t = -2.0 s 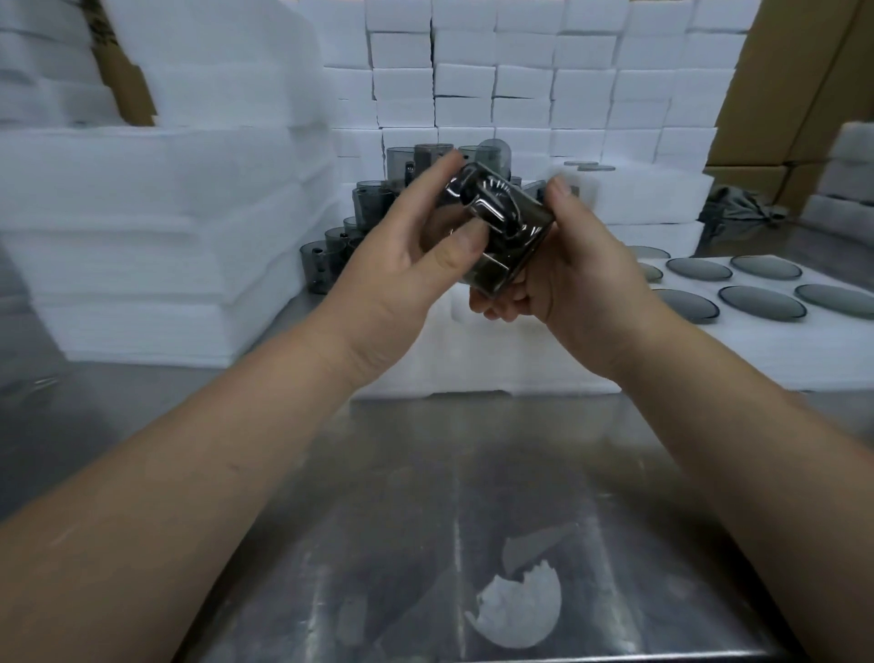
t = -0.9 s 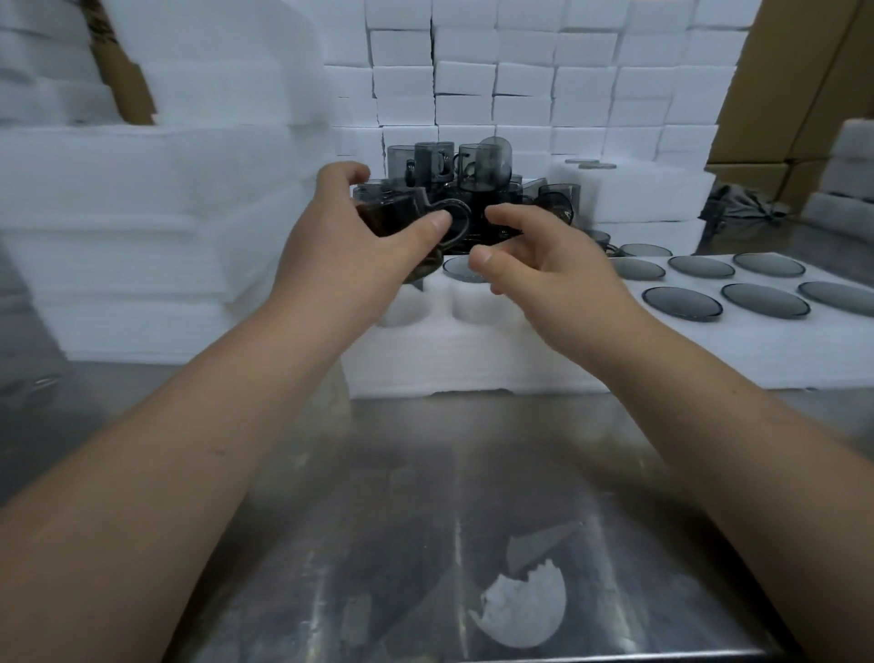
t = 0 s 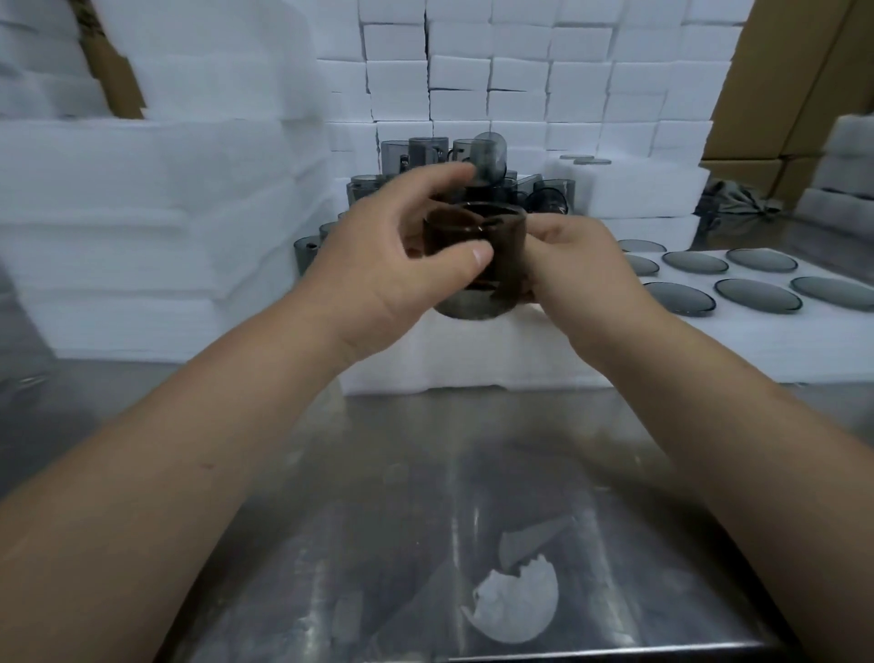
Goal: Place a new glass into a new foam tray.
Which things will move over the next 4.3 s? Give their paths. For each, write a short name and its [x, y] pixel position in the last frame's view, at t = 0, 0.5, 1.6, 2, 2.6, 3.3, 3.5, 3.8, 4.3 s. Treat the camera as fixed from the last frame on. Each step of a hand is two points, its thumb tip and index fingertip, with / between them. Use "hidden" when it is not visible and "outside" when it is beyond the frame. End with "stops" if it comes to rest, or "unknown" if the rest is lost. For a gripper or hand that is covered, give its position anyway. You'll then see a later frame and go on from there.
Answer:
smoky gray glass mug: [475, 260] [392, 256] [394, 282] [397, 287] [396, 293] [397, 295] [396, 295] [400, 294] [404, 296]
left hand: [497, 258]/[493, 164] [423, 238]/[401, 249] [437, 223]/[407, 214] [426, 250]/[399, 279] [420, 264]/[390, 271] [421, 272]/[388, 296] [417, 275]/[387, 306] [417, 279]/[404, 300] [404, 285]/[391, 289]
right hand: [477, 228]/[461, 250] [486, 218]/[477, 227] [476, 229]/[469, 240] [477, 229]/[468, 242] [472, 234]/[463, 244] [463, 247]/[453, 252] [461, 248]/[452, 258] [458, 252]/[447, 257] [455, 256]/[442, 259]

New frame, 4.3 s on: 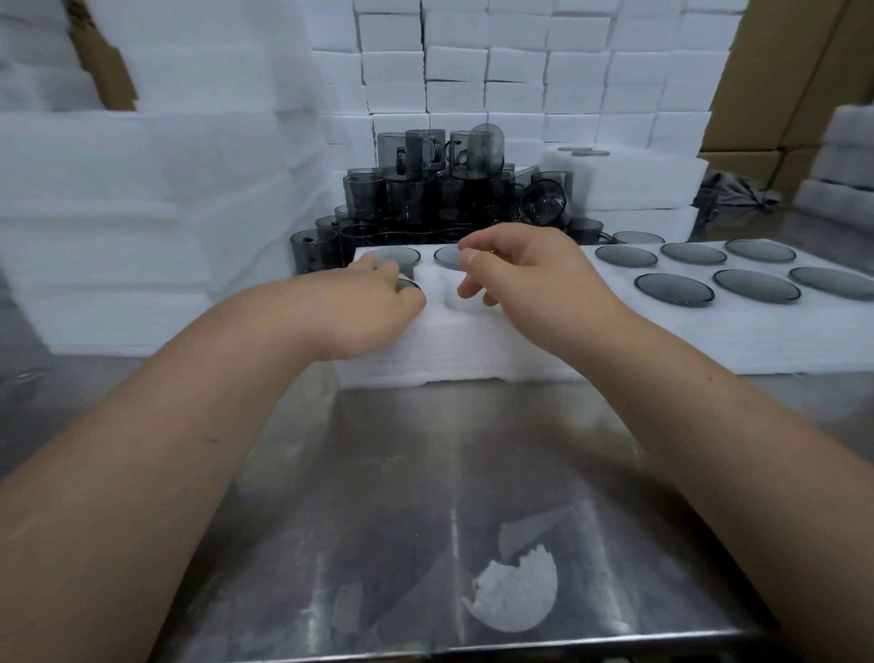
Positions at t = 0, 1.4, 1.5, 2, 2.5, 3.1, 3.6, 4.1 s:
smoky gray glass mug: [402, 288] [384, 297] stops
smoky gray glass mug: hidden hidden hidden hidden hidden [427, 202] [417, 238] [429, 225]
left hand: [401, 278]/[388, 282] [391, 239]/[381, 253] [391, 245]/[383, 260] [393, 246]/[387, 266] [380, 206]/[401, 204] [393, 162]/[421, 146] [385, 179]/[396, 163] [387, 165]/[416, 203]
right hand: [453, 248]/[439, 251] [438, 283]/[427, 287] [436, 283]/[426, 286] [438, 281]/[425, 282] [440, 281]/[430, 284] [448, 255]/[483, 173] [430, 274]/[456, 192] [431, 259]/[462, 174]

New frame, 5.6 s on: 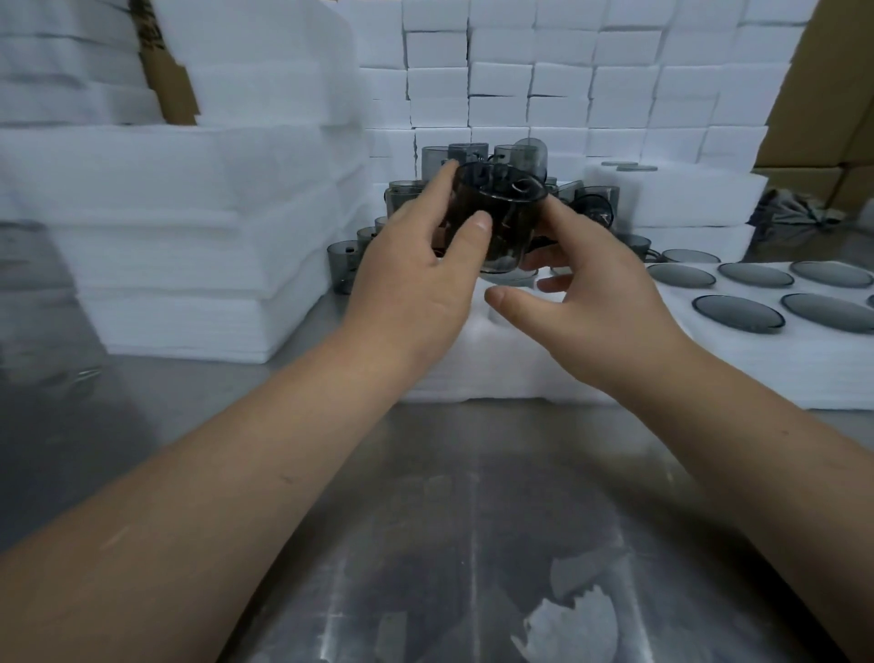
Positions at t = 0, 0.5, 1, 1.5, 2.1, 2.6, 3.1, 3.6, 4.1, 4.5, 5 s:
smoky gray glass mug: [494, 216] [529, 221] [534, 205] [547, 208] [535, 222] [548, 216] [549, 208] [525, 211] [520, 207] [522, 207] [475, 207]
left hand: [484, 210]/[471, 153] [475, 225]/[495, 143] [470, 222]/[465, 156] [508, 230]/[501, 157] [504, 211]/[501, 175] [488, 214]/[506, 175] [508, 215]/[521, 169] [503, 207]/[492, 146] [515, 233]/[487, 185] [505, 224]/[501, 184] [505, 209]/[502, 210]
right hand: [481, 280]/[489, 201] [492, 268]/[505, 202] [503, 247]/[556, 151] [561, 199]/[524, 209] [591, 189]/[533, 212] [610, 188]/[532, 218] [603, 185]/[531, 233] [563, 219]/[539, 181] [540, 230]/[567, 154] [526, 238]/[575, 155] [543, 255]/[552, 158]

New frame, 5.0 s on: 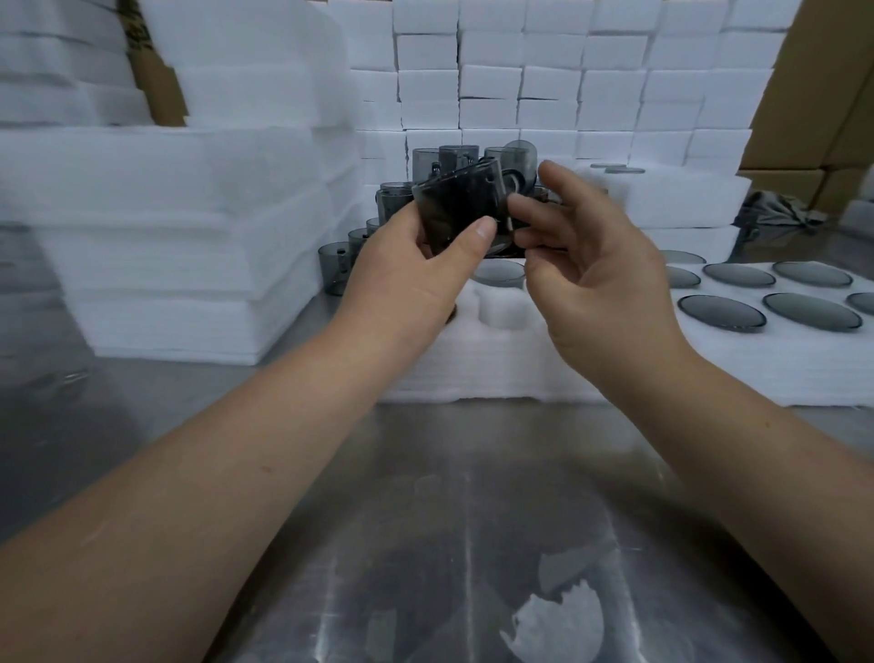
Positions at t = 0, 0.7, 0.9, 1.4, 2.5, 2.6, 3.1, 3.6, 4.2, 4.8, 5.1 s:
smoky gray glass mug: [463, 209] [479, 204] [484, 206] [497, 217] [513, 276] [511, 277] [515, 287] [510, 292] [509, 298] [508, 307] [509, 311]
left hand: [493, 211]/[489, 212] [493, 223]/[474, 189] [523, 252]/[460, 190] [512, 269]/[478, 205] [440, 281]/[459, 253] [441, 283]/[460, 247] [449, 279]/[466, 222] [447, 283]/[469, 228] [451, 286]/[486, 237] [481, 267]/[498, 258] [476, 279]/[496, 309]
right hand: [531, 256]/[538, 161] [516, 245]/[545, 156] [518, 243]/[543, 154] [488, 260]/[533, 165] [492, 266]/[504, 198] [491, 265]/[502, 199] [473, 277]/[495, 218] [474, 283]/[490, 225] [460, 302]/[485, 254] [493, 299]/[479, 250] [462, 348]/[463, 289]

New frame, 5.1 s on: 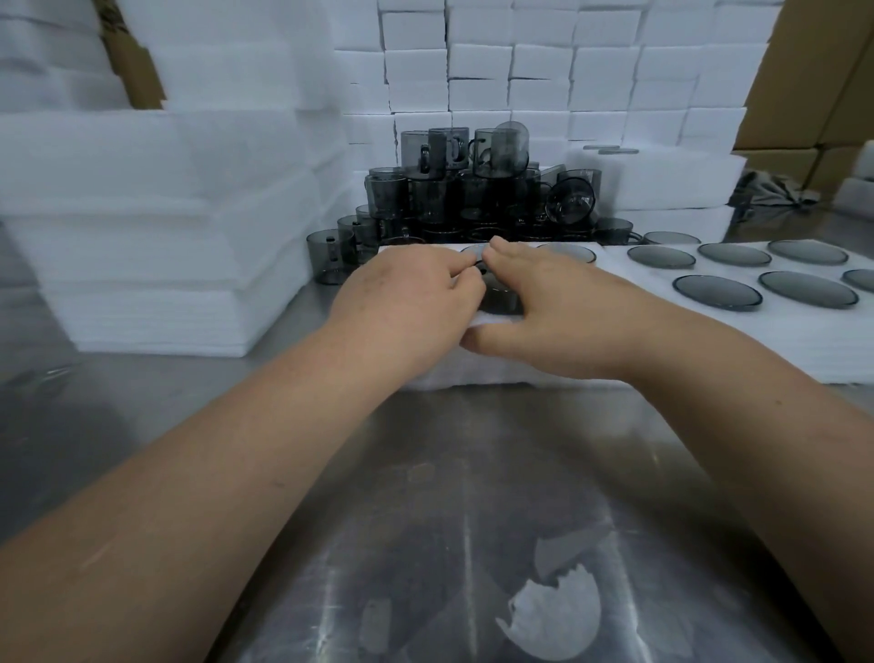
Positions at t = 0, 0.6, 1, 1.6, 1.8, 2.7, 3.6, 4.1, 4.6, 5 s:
smoky gray glass mug: hidden hidden hidden hidden hidden hidden [496, 170] [459, 224] [503, 218] [520, 203]
left hand: [468, 262]/[488, 293] [470, 276]/[471, 306] [472, 279]/[478, 309] [475, 266]/[472, 300] [451, 233]/[455, 252] [430, 234]/[422, 258] [489, 153]/[517, 125] [476, 198]/[453, 154] [461, 206]/[471, 150] [478, 240]/[471, 156]
right hand: [454, 333]/[455, 274] [457, 378]/[452, 271] [459, 382]/[460, 282] [447, 365]/[450, 287] [453, 360]/[459, 286] [449, 358]/[465, 286] [472, 287]/[460, 266] [455, 268]/[462, 173] [458, 257]/[522, 144] [484, 234]/[553, 126]

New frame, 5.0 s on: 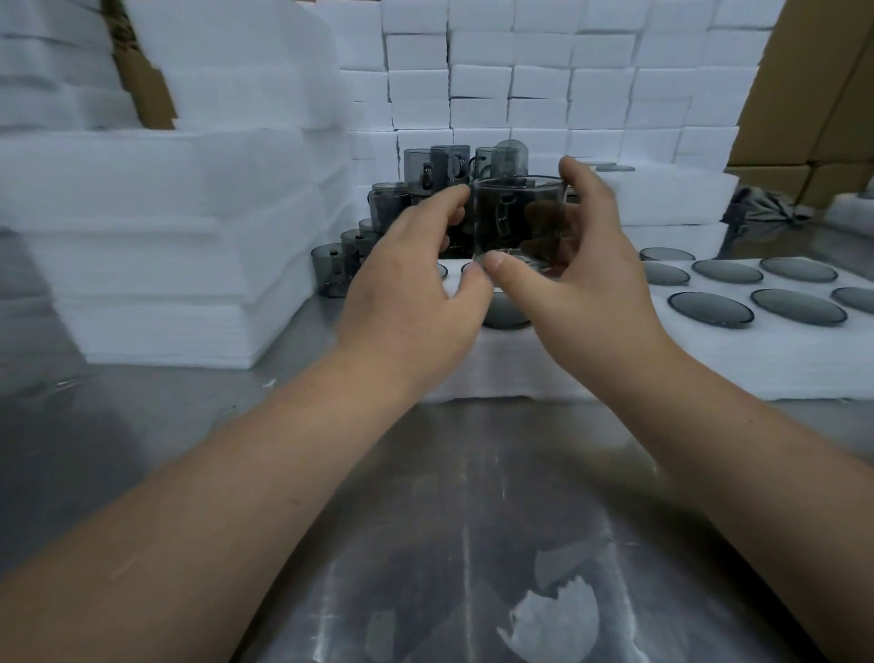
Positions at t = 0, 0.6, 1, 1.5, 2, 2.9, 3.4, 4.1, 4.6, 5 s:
smoky gray glass mug: [519, 224] [508, 214] [498, 223] [496, 221] [515, 223] [510, 233] [596, 187] [591, 265] [592, 276] [588, 286]
left hand: [480, 260]/[473, 179] [507, 254]/[469, 175] [496, 231]/[474, 195] [494, 236]/[463, 171] [502, 262]/[485, 164] [499, 268]/[484, 252] [518, 266]/[478, 178] [530, 330]/[519, 287] [530, 331]/[515, 293] [531, 334]/[510, 299]
right hand: [484, 253]/[550, 151] [560, 215]/[549, 162] [553, 203]/[514, 187] [544, 204]/[511, 189] [523, 215]/[496, 204] [483, 275]/[529, 208] [558, 199]/[625, 120] [576, 251]/[581, 227] [558, 248]/[586, 233] [560, 261]/[588, 254]

